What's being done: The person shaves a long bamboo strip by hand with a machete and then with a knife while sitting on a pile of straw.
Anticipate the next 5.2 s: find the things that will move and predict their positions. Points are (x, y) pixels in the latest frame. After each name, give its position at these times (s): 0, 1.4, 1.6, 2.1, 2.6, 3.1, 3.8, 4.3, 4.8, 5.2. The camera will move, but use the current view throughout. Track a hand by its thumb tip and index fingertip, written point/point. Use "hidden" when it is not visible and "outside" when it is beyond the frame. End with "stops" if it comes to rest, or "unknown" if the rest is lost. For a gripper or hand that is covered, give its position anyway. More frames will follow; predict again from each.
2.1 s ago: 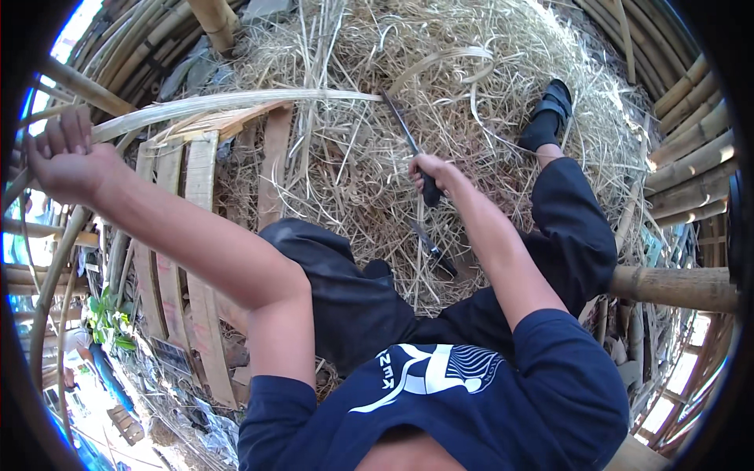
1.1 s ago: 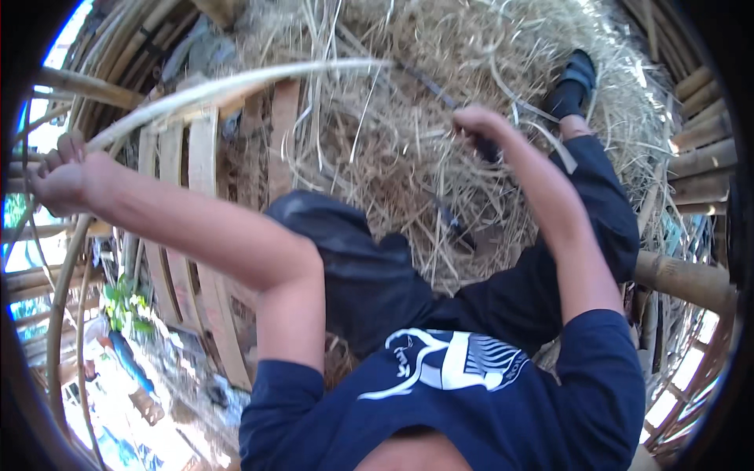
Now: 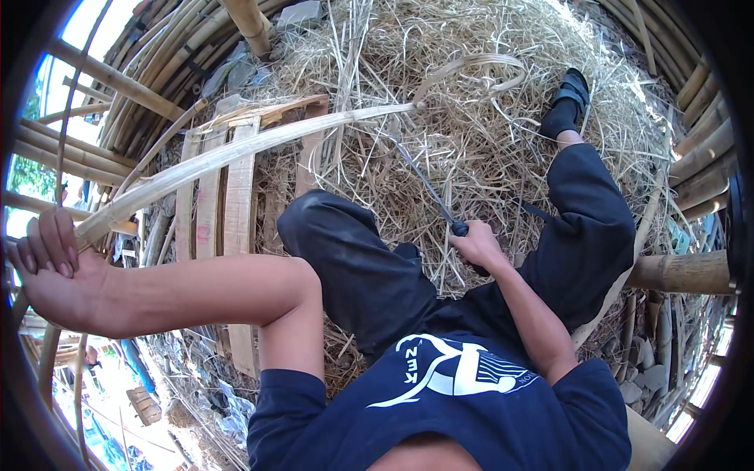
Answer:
long pale bamboo strip: (206, 162) (239, 84) (235, 87) (228, 97) (227, 104) (228, 107) (205, 188) (208, 137) (224, 123) (200, 132)
machete with black handle: (431, 191) (444, 163) (408, 138) (471, 116) (459, 111) (395, 126) (426, 160) (428, 166) (389, 154) (270, 143)
left hand: (27, 234)/(38, 272) (86, 111)/(142, 100) (97, 102)/(143, 109) (109, 105)/(151, 121) (113, 109)/(150, 127) (123, 109)/(154, 127) (68, 241)/(94, 262) (80, 142)/(106, 161) (81, 129)/(107, 150) (86, 127)/(107, 151)
right hand: (454, 238)/(460, 241) (454, 216)/(468, 218) (434, 183)/(454, 187) (482, 145)/(493, 156) (475, 145)/(487, 154) (422, 164)/(436, 167) (435, 193)/(453, 201) (443, 202)/(453, 209) (415, 200)/(427, 201) (360, 174)/(368, 167)

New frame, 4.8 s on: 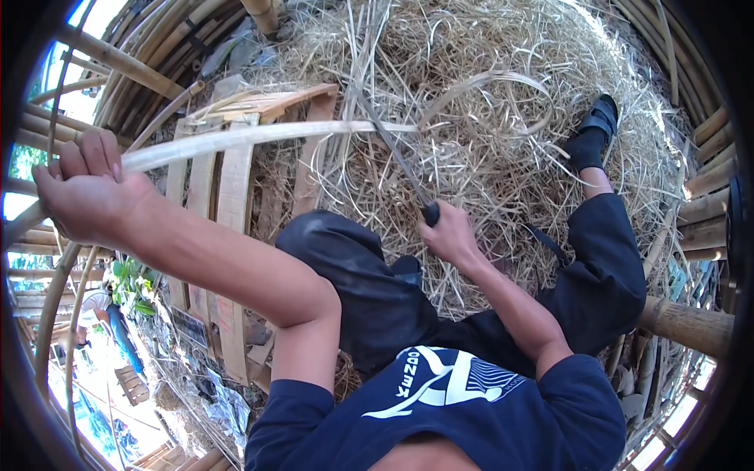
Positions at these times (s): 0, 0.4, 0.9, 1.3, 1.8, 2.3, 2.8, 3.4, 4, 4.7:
long pale bamboo strip: (212, 141) (182, 153) (222, 122) (214, 125) (220, 124) (225, 126) (224, 137) (229, 127) (215, 125) (215, 136)
machete with black handle: (402, 165) (270, 150) (452, 173) (443, 172) (386, 157) (452, 184) (342, 148) (452, 184) (451, 179) (451, 189)
left hand: (42, 163)/(70, 191) (47, 160)/(71, 191) (63, 113)/(76, 144) (59, 114)/(83, 142) (54, 120)/(74, 136) (73, 113)/(94, 143) (74, 127)/(96, 153) (72, 107)/(97, 146) (71, 99)/(90, 129) (75, 110)/(96, 132)
right hand: (425, 220)/(437, 221) (371, 195)/(381, 187) (460, 216)/(461, 220) (452, 215)/(460, 214) (433, 205)/(437, 198) (453, 223)/(459, 222) (397, 209)/(407, 199) (453, 224)/(461, 224) (450, 210)/(451, 217) (459, 219)/(472, 218)

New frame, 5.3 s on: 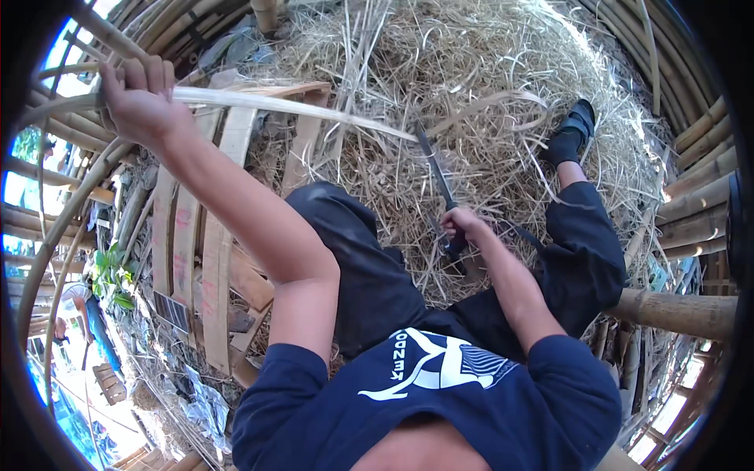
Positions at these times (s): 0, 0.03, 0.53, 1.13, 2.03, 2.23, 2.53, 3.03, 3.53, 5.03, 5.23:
long pale bamboo strip: (230, 99) (225, 102) (213, 99) (226, 94) (216, 114) (217, 119) (216, 115) (204, 142) (203, 153) (215, 117) (220, 97)
machete with black handle: (441, 181) (437, 180) (394, 84) (441, 177) (371, 87) (446, 192) (435, 181) (443, 88) (441, 89) (435, 171) (438, 170)
left hand: (106, 65)/(126, 85) (104, 65)/(124, 85) (104, 59)/(119, 91) (96, 69)/(121, 93) (101, 90)/(119, 115) (98, 99)/(116, 122) (102, 94)/(121, 120) (61, 137)/(83, 168) (50, 150)/(77, 183) (89, 94)/(104, 122) (95, 68)/(113, 100)
right hand: (443, 220)/(447, 218) (441, 219)/(444, 217) (407, 157)/(413, 151) (448, 221)/(447, 219) (402, 150)/(411, 153) (457, 225)/(462, 229) (436, 224)/(439, 225) (438, 155)/(451, 167) (439, 161)/(448, 170) (445, 196)/(455, 192) (444, 195)/(448, 199)

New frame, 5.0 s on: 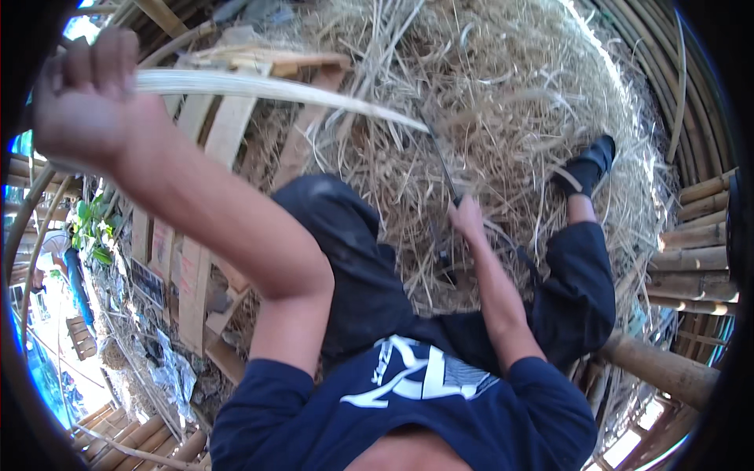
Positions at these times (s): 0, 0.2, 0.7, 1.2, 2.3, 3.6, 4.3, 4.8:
long pale bamboo strip: (218, 82) (227, 59) (250, 52) (238, 88) (222, 84) (211, 125) (229, 86) (231, 85)
machete with black handle: (445, 171) (448, 170) (402, 123) (450, 177) (437, 179) (443, 189) (448, 183) (415, 114)
right hand: (451, 199)/(462, 197) (450, 197)/(453, 201) (421, 185)/(429, 184) (454, 206)/(467, 210) (439, 217)/(445, 223) (445, 225)/(451, 231) (448, 214)/(456, 224) (443, 188)/(456, 182)

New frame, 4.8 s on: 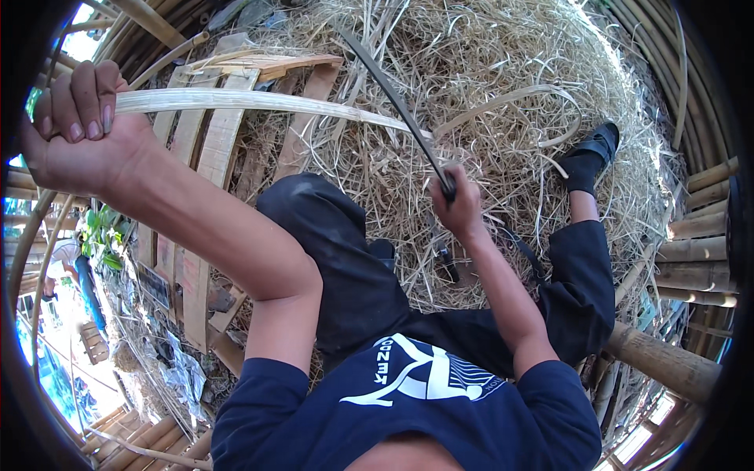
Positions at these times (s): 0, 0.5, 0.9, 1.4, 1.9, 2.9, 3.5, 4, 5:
long pale bamboo strip: (212, 99) (229, 90) (222, 96) (220, 112) (205, 139) (271, 184) (358, 199) (387, 164) (413, 204)
machete with black handle: (403, 112) (455, 175) (339, 133) (450, 180) (396, 148) (493, 97) stops
right hand: (435, 184)/(448, 177) (454, 201)/(459, 212) (413, 194)/(426, 186) (457, 201)/(456, 216) (422, 196)/(435, 194) (492, 84)/(454, 91) (506, 84)/(491, 100) (529, 53)/(516, 68) (584, 50)/(567, 51)

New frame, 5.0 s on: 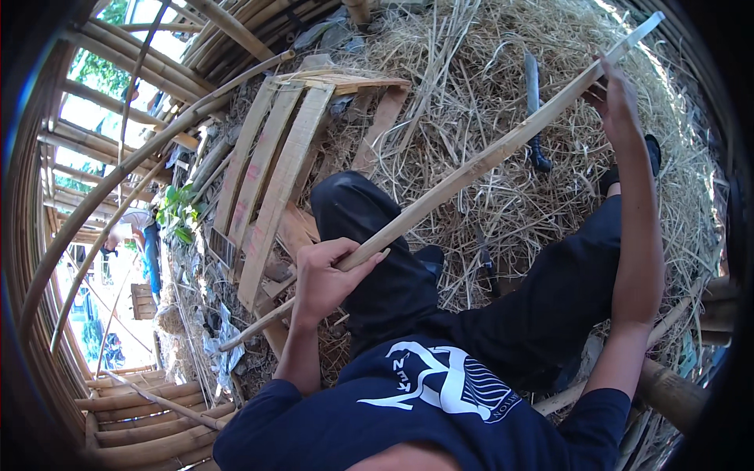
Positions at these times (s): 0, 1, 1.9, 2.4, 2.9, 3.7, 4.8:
long pale bamboo strip: (442, 192) (458, 175) (440, 213) (451, 204) (457, 189) (458, 182) (460, 179)
small knife with dark handle: (485, 259) (485, 259) (488, 258) (488, 258) (488, 254) (490, 242) (518, 142)
left hand: (378, 258)/(364, 254) (469, 181)/(464, 186) (463, 175)/(467, 179) (453, 158)/(467, 170) (453, 159)/(468, 171) (456, 164)/(469, 173) (465, 202)/(472, 197)
right hand: (601, 54)/(591, 60) (549, 173)/(550, 166) (487, 270)/(496, 264) (487, 260)/(492, 259) (483, 264)/(494, 258) (494, 257)/(498, 256) (514, 141)/(522, 143)

